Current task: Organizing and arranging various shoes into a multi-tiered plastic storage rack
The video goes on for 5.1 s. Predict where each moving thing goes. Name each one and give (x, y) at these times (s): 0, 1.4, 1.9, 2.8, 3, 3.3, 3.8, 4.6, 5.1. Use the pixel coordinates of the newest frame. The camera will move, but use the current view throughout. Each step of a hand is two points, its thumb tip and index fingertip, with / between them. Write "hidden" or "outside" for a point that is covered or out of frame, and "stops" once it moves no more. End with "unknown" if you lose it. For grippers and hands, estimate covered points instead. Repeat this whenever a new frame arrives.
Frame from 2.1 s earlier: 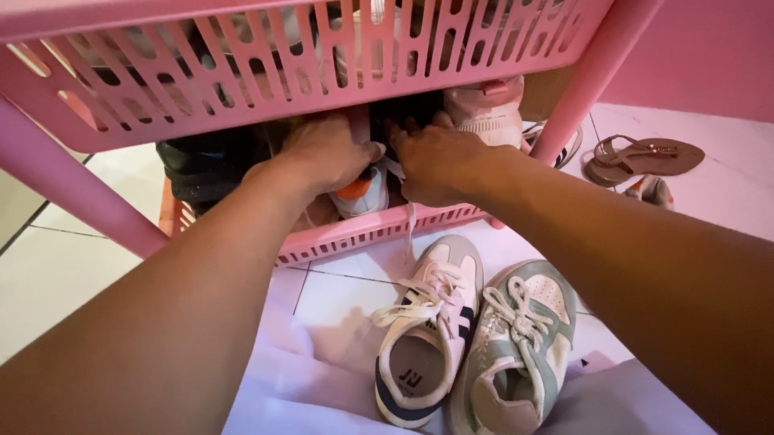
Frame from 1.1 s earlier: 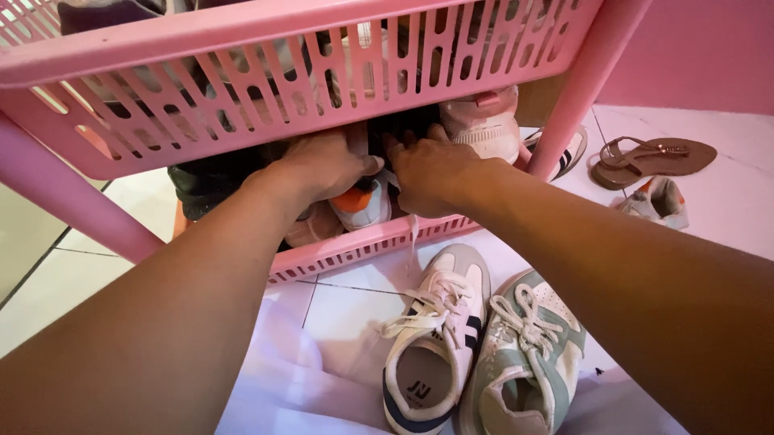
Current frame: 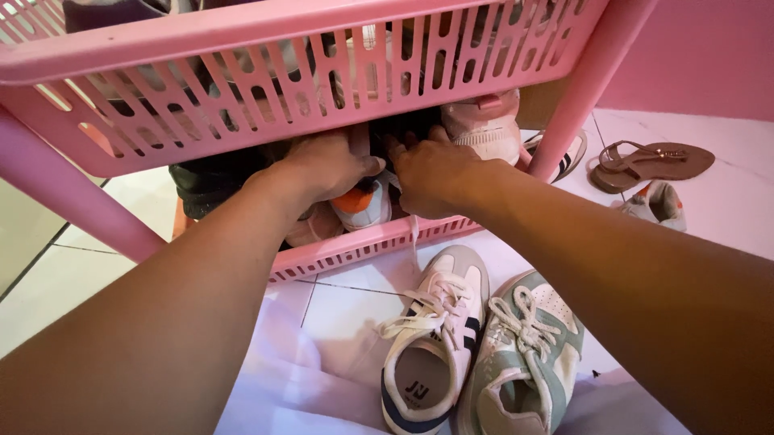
left hand: (381, 168)/(368, 138) (382, 166)/(357, 158) (382, 167)/(358, 157) (382, 165)/(361, 154) (382, 166)/(357, 158) (382, 166)/(361, 152) (382, 165)/(353, 158) (381, 165)/(351, 149) (379, 163)/(350, 146)

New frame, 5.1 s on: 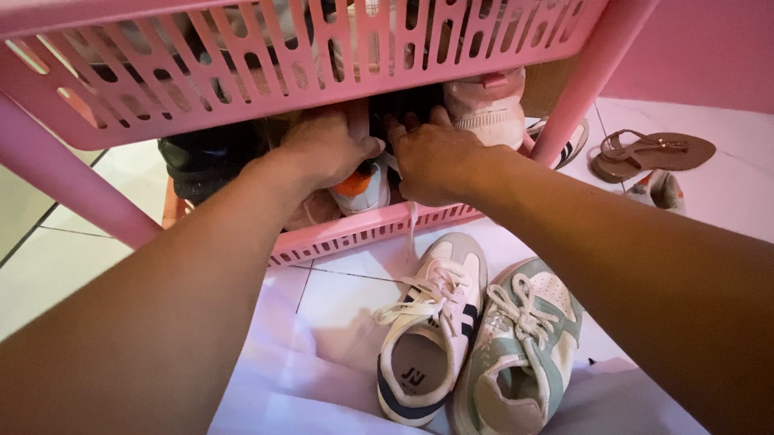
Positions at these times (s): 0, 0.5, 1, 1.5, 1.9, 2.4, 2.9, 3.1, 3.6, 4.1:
black heeled sandal with tan insole: (354, 116) (349, 117) (352, 117) (351, 113) (355, 121) (359, 120) (354, 126) (350, 124) (354, 132) (357, 130)
left hand: (379, 148)/(350, 131) (376, 142)/(357, 132) (377, 142)/(360, 149) (378, 143)/(364, 145) (383, 148)/(360, 147) (378, 154)/(343, 125) (381, 169)/(346, 111) (383, 167)/(346, 106) (356, 180)/(339, 157) (351, 174)/(337, 145)
right hand: (406, 186)/(396, 126) (404, 184)/(393, 124) (410, 189)/(399, 132) (411, 191)/(394, 123) (408, 191)/(398, 134) (414, 200)/(399, 132) (406, 215)/(397, 128) (404, 218)/(394, 128) (423, 209)/(398, 134) (421, 207)/(399, 132)

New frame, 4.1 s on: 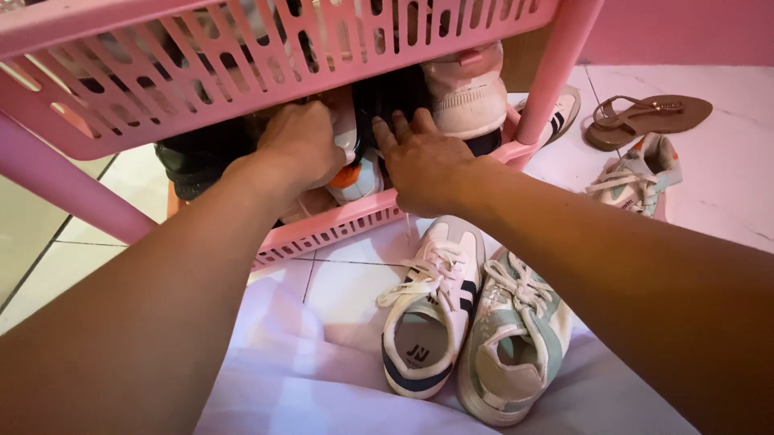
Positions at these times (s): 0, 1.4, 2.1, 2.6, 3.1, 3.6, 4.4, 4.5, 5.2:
black strappy heeled sandal with beige insole: hidden hidden hidden hidden outside outside outside outside (706, 214)
left hand: (338, 162)/(323, 135) (341, 162)/(331, 144) (344, 168)/(334, 152) (442, 165)/(419, 125) outside/(741, 310) outside outside (713, 91)/outside (593, 175)/(605, 166)
right hand: (408, 188)/(381, 117) (409, 190)/(382, 122) (411, 193)/(383, 119) (469, 199)/(451, 151) outside outside outside outside (649, 202)/(662, 141)

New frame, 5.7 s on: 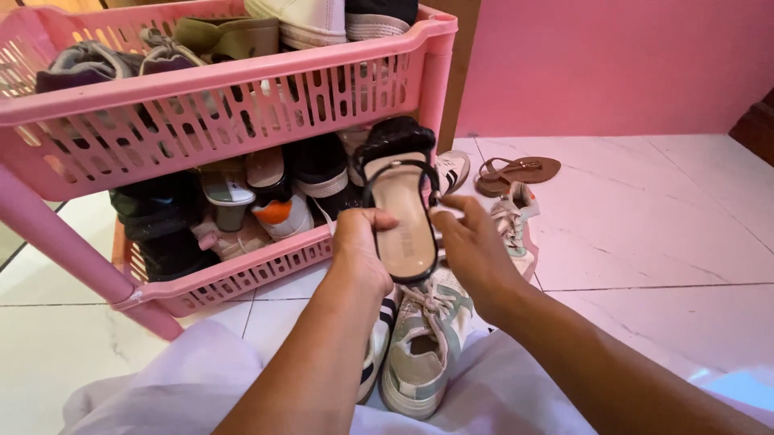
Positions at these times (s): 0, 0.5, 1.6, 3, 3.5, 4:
black strappy heeled sandal with beige insole: (400, 203) (379, 224) (352, 205) (340, 188) (339, 185) (315, 175)
left hand: (391, 216)/(402, 215) (367, 233)/(381, 229) (332, 173)/(344, 173) (313, 178)/(326, 175) (284, 177)/(286, 171) (267, 216)/(271, 175)
right hand: (438, 214)/(438, 206) (394, 243)/(396, 257) (398, 237)/(386, 254) (394, 201)/(380, 209) (378, 205)/(372, 208) (357, 197)/(356, 192)

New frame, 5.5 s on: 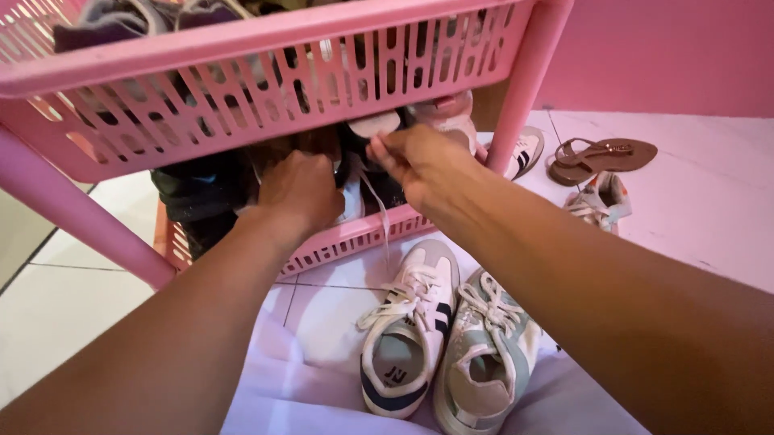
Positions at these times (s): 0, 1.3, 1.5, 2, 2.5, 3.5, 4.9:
left hand: (326, 199)/(325, 190) (350, 175)/(346, 158) (351, 182)/(346, 165) (331, 184)/(344, 165) (333, 187)/(349, 163) (334, 190)/(352, 167) (382, 156)/(348, 139)
right hand: (383, 134)/(382, 133) (365, 151)/(374, 134) (368, 138)/(374, 129) (370, 141)/(381, 118) (371, 134)/(390, 119) (417, 193)/(395, 139) (417, 194)/(397, 158)

